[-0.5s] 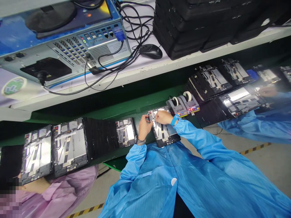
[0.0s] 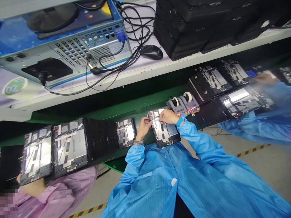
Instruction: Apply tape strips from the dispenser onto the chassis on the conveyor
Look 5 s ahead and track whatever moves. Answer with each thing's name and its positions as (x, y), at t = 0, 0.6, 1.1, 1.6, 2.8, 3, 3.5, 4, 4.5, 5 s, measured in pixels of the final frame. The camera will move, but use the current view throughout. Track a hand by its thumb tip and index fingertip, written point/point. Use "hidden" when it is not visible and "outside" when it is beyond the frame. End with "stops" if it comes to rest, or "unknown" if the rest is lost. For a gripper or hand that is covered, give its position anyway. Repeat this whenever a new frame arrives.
small white tape strip: hidden hidden hidden hidden hidden hidden hidden hidden (193, 114) (186, 120)
left hand: (152, 122)/(149, 119) (166, 133)/(166, 124) (167, 133)/(167, 124) (166, 134)/(167, 124) (166, 134)/(165, 124) (163, 133)/(159, 122) (150, 132)/(144, 125) (116, 134)/(117, 131) (122, 133)/(119, 131) (144, 125)/(144, 123)
right hand: (161, 119)/(161, 121) (165, 118)/(164, 119) (165, 118)/(164, 119) (164, 118)/(164, 120) (166, 116)/(172, 116) (175, 119)/(177, 118) (169, 131)/(169, 123) (155, 138)/(152, 133) (187, 122)/(185, 122) (186, 119)/(186, 122)

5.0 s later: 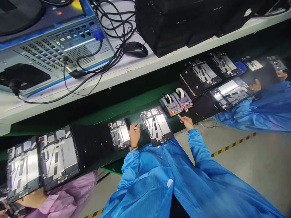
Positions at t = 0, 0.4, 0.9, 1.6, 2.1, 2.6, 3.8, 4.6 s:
small white tape strip: (179, 116) (149, 119) (148, 120) (148, 120) (152, 120) hidden hidden hidden
left hand: (138, 126)/(138, 124) (142, 123)/(143, 121) (143, 122)/(143, 121) (146, 122)/(144, 121) (151, 128)/(150, 124) (160, 134)/(158, 125) (146, 123)/(144, 119) (144, 127)/(144, 124)
right hand: (179, 116)/(180, 119) (152, 121)/(154, 121) (150, 121)/(151, 122) (151, 120)/(152, 121) (156, 118)/(157, 120) (157, 120)/(156, 122) (150, 122)/(152, 124) (157, 118)/(158, 121)

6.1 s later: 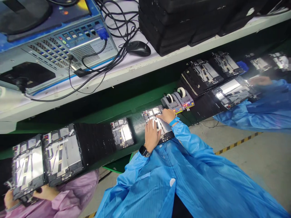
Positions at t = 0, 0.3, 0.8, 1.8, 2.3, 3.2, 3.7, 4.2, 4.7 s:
small white tape strip: hidden hidden (190, 107) (190, 110) (190, 111) (157, 92) (156, 100) (156, 100) (157, 97)
left hand: (160, 131)/(157, 122) (157, 130)/(152, 121) (151, 120)/(145, 115) (146, 120)/(143, 118) (146, 117)/(141, 114) (160, 111)/(155, 107) stops
right hand: (158, 116)/(164, 115) (166, 116)/(166, 116) (168, 120)/(165, 117) (191, 110)/(192, 112) (190, 111)/(194, 112) (162, 109)/(158, 95) (163, 110)/(157, 103) (163, 109)/(156, 101) (162, 111)/(156, 99)

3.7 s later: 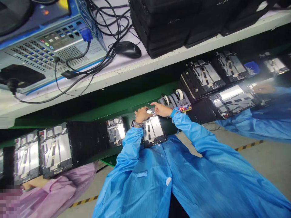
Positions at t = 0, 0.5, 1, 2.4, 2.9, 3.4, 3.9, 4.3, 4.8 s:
small white tape strip: (149, 104) (149, 103) (150, 100) (154, 98) (129, 111) (132, 109) (138, 120) stops
left hand: (154, 114)/(149, 110) (153, 114)/(149, 109) (154, 114)/(149, 109) (137, 112)/(135, 107) (140, 120)/(137, 115) (140, 119)/(137, 116) (139, 120)/(134, 114) (140, 120)/(136, 115) (140, 120)/(140, 117)
right hand: (157, 113)/(151, 105) (157, 112)/(150, 104) (155, 114)/(150, 101) (154, 114)/(155, 101) (142, 117)/(133, 111) (143, 117)/(136, 110) (146, 125)/(141, 121) (146, 122)/(140, 120) (146, 120)/(140, 120)

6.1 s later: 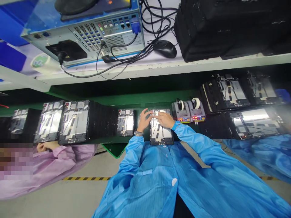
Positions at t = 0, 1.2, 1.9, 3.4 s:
left hand: (153, 116)/(153, 113) (152, 117)/(153, 113) (151, 116)/(152, 114) (150, 121)/(146, 116)
right hand: (159, 119)/(154, 116) (155, 115)/(152, 115) (156, 114)/(155, 115) (175, 124)/(174, 120)

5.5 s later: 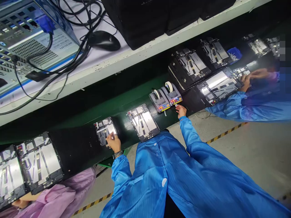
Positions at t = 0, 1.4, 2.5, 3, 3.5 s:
small white tape strip: (176, 106) (140, 94) (134, 100) (144, 91) hidden
left hand: (115, 134)/(114, 132) (144, 110)/(141, 104) stops
right hand: (178, 104)/(177, 105) (146, 108)/(140, 95) (146, 110)/(137, 102) (146, 107)/(145, 93) unknown

